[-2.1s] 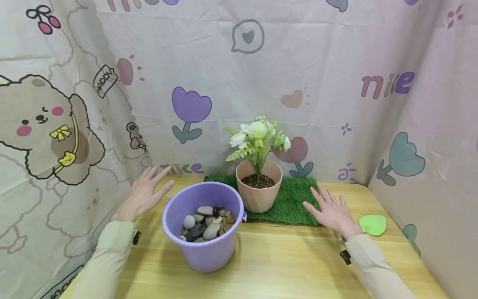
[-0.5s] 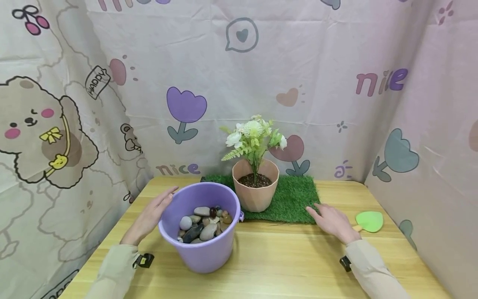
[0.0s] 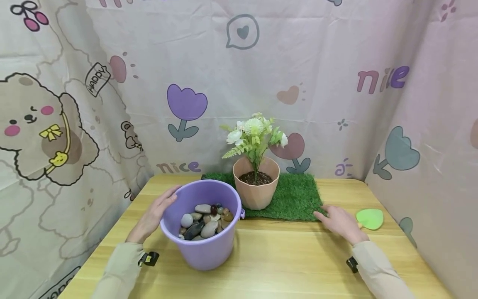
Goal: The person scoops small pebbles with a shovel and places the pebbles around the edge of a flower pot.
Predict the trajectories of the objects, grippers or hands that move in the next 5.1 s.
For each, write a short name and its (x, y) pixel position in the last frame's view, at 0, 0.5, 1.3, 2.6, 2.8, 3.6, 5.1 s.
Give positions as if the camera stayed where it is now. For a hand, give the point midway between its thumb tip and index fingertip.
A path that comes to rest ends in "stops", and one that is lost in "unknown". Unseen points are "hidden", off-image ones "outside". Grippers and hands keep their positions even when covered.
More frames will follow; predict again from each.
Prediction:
purple plastic bucket: (202, 225) (205, 226) (220, 227) (251, 229) (254, 230) stops
green toy shovel with yellow handle: (361, 223) (361, 223) (365, 220) (345, 205) (335, 199) (290, 181) (268, 220)
left hand: (171, 192) (173, 196) (187, 197) (215, 196) (218, 197) (223, 196) (223, 198)
right hand: (315, 212) (331, 219) (341, 224) (336, 217) (330, 211) (294, 190) (273, 222)

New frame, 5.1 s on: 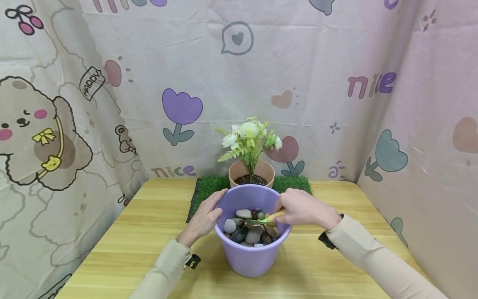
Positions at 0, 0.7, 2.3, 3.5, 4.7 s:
green toy shovel with yellow handle: (264, 220) (261, 219) (263, 206) (266, 206) (272, 198)
light gray oval pebble: (243, 213) (244, 213) (239, 199) (238, 200) (246, 194)
right hand: (269, 223) (266, 224) (268, 211) (270, 209) (278, 200)

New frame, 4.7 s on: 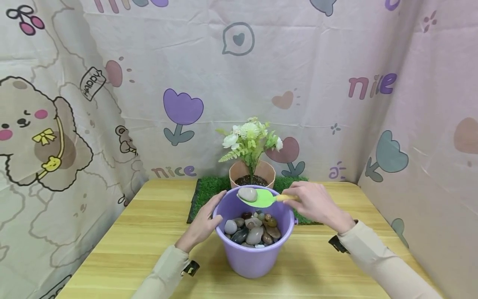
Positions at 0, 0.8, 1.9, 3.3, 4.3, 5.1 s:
green toy shovel with yellow handle: (273, 199) (273, 183) (268, 178) (260, 182) (258, 181) (263, 180)
light gray oval pebble: (247, 194) (249, 178) (247, 174) (243, 180) hidden (244, 181)
right hand: (279, 201) (278, 185) (271, 180) (264, 185) stops

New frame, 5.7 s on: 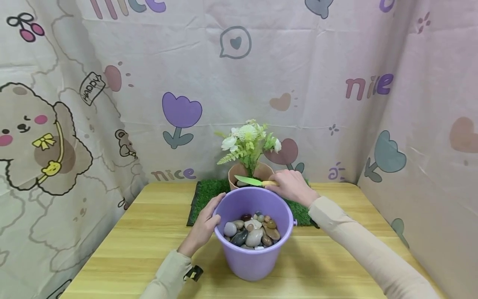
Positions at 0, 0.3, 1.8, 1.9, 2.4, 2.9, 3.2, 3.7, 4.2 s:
green toy shovel with yellow handle: (261, 184) (261, 183) (267, 204) (267, 206) (264, 214) (263, 215) (261, 215) (264, 209) (264, 207)
small dark red pebble: (246, 218) (246, 218) (246, 218) (246, 218) (246, 218) (246, 218) (245, 216) (242, 210) (239, 205)
right hand: (264, 188) (264, 188) (272, 207) (271, 208) (271, 215) (271, 213) (267, 215) stops

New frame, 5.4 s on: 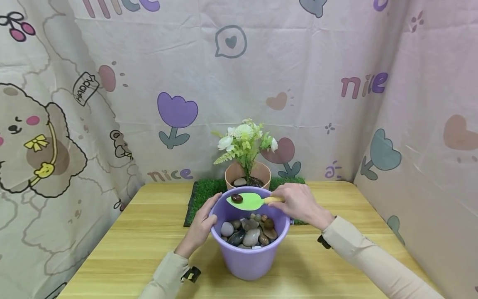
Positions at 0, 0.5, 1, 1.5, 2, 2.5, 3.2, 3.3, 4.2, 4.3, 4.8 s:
green toy shovel with yellow handle: (262, 201) (268, 194) (274, 185) (279, 177) (279, 175) (280, 174) (276, 178) (275, 178) (265, 193) (264, 197) (260, 216)
small dark red pebble: (237, 199) (243, 192) (250, 182) (258, 174) (259, 173) (257, 184) stops
right hand: (265, 204) (271, 197) (277, 187) (281, 179) (282, 180) (282, 178) (278, 181) (277, 181) (266, 197) (265, 200) (263, 218)

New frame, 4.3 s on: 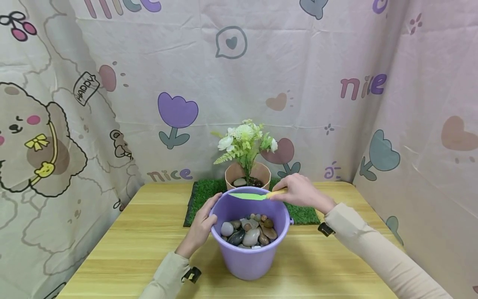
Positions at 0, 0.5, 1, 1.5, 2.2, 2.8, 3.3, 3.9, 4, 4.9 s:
green toy shovel with yellow handle: (264, 197) (260, 216) (261, 223) (258, 224) (254, 218) (260, 207) (259, 206) (259, 205) (259, 205) (264, 190)
tan pebble: (235, 224) (235, 224) (235, 224) (235, 224) (235, 220) (234, 205) (233, 203) (232, 201) (232, 200) (239, 183)
right hand: (266, 200) (263, 217) (265, 224) (264, 225) (258, 220) (261, 211) (261, 210) (261, 209) (261, 208) (267, 194)

